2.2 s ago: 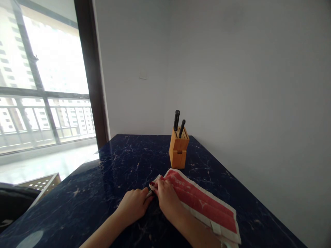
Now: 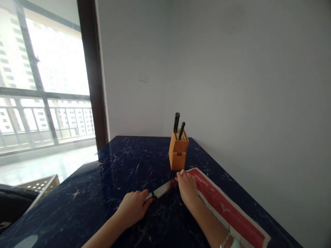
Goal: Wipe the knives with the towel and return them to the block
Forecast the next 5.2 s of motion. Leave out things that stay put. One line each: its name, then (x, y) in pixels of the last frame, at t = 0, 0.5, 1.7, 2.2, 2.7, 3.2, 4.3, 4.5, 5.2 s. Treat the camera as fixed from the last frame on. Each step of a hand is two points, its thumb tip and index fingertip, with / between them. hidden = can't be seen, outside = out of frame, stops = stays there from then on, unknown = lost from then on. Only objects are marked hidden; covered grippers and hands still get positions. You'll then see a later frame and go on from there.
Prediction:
red and white towel: (220, 206) (218, 204) (214, 202) (204, 203) (201, 202) stops
steel knife with silver and black handle: (157, 193) (156, 190) (151, 179) (154, 182) (157, 188) stops
left hand: (153, 197)/(147, 201) (152, 194)/(146, 198) (146, 186)/(144, 188) (151, 190)/(149, 196) (153, 194)/(151, 199) stops
right hand: (181, 178)/(177, 176) (180, 178)/(176, 176) (181, 170)/(179, 170) (169, 176)/(168, 177) (166, 182)/(164, 181) (168, 185)/(164, 181) (162, 189)/(157, 186) (165, 186)/(160, 183) (163, 189)/(158, 186)

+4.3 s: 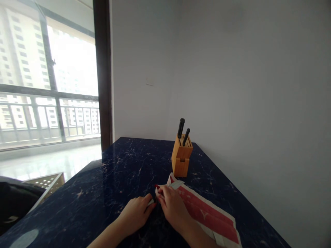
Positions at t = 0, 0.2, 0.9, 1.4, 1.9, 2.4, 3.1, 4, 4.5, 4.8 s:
red and white towel: (201, 213) (203, 212) (201, 213) (203, 213) (202, 213) (202, 213) (201, 215) (203, 215) (206, 216) (207, 218)
right hand: (164, 196)/(159, 193) (167, 193)/(162, 190) (164, 196)/(160, 193) (165, 195)/(160, 192) (166, 193)/(161, 191) (165, 197)/(160, 193) (163, 197)/(158, 193) (166, 202)/(158, 198) (168, 200)/(162, 194) (166, 203)/(160, 199)

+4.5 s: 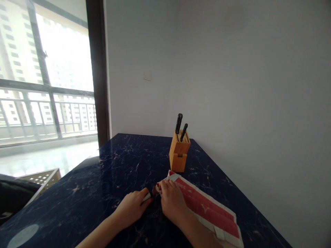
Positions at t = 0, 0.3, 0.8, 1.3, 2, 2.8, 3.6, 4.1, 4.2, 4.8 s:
right hand: (165, 193)/(159, 189) (163, 196)/(157, 193) (159, 192)/(154, 190) (159, 190)/(154, 188) (165, 186)/(160, 183) (165, 194)/(159, 189) (164, 197)/(157, 192) (163, 192)/(158, 189) (163, 189)/(158, 187) (160, 188)/(155, 187)

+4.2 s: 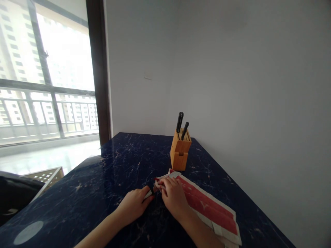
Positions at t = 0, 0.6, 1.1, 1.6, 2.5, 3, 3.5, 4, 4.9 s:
red and white towel: (202, 205) (197, 204) (197, 204) (200, 205) (208, 206) (205, 206) (218, 206) stops
right hand: (164, 188)/(159, 185) (161, 186)/(156, 185) (160, 187)/(155, 184) (162, 190)/(157, 188) (172, 186)/(167, 184) (169, 180)/(164, 178) (183, 172)/(182, 173) (181, 177)/(178, 176) (180, 182)/(176, 180)

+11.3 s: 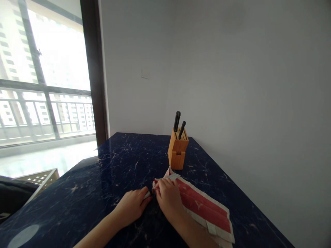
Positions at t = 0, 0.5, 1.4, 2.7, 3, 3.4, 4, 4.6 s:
red and white towel: (196, 204) (198, 204) (209, 203) (181, 190) stops
steel knife with silver and black handle: (154, 189) (154, 190) (155, 189) (158, 177) (162, 176) (164, 176) (205, 153) (204, 120)
left hand: (151, 195)/(148, 199) (151, 196)/(148, 199) (151, 196)/(148, 198) (149, 189)/(146, 172) (152, 193)/(148, 172) (153, 191)/(149, 171) (146, 184)/(150, 192) (145, 186)/(145, 195)
right hand: (160, 187)/(156, 188) (160, 189)/(155, 189) (175, 173)/(174, 175) (149, 190)/(145, 180) (153, 188)/(151, 186) (157, 189)/(152, 185) (202, 155)/(203, 150) (202, 119)/(204, 117)

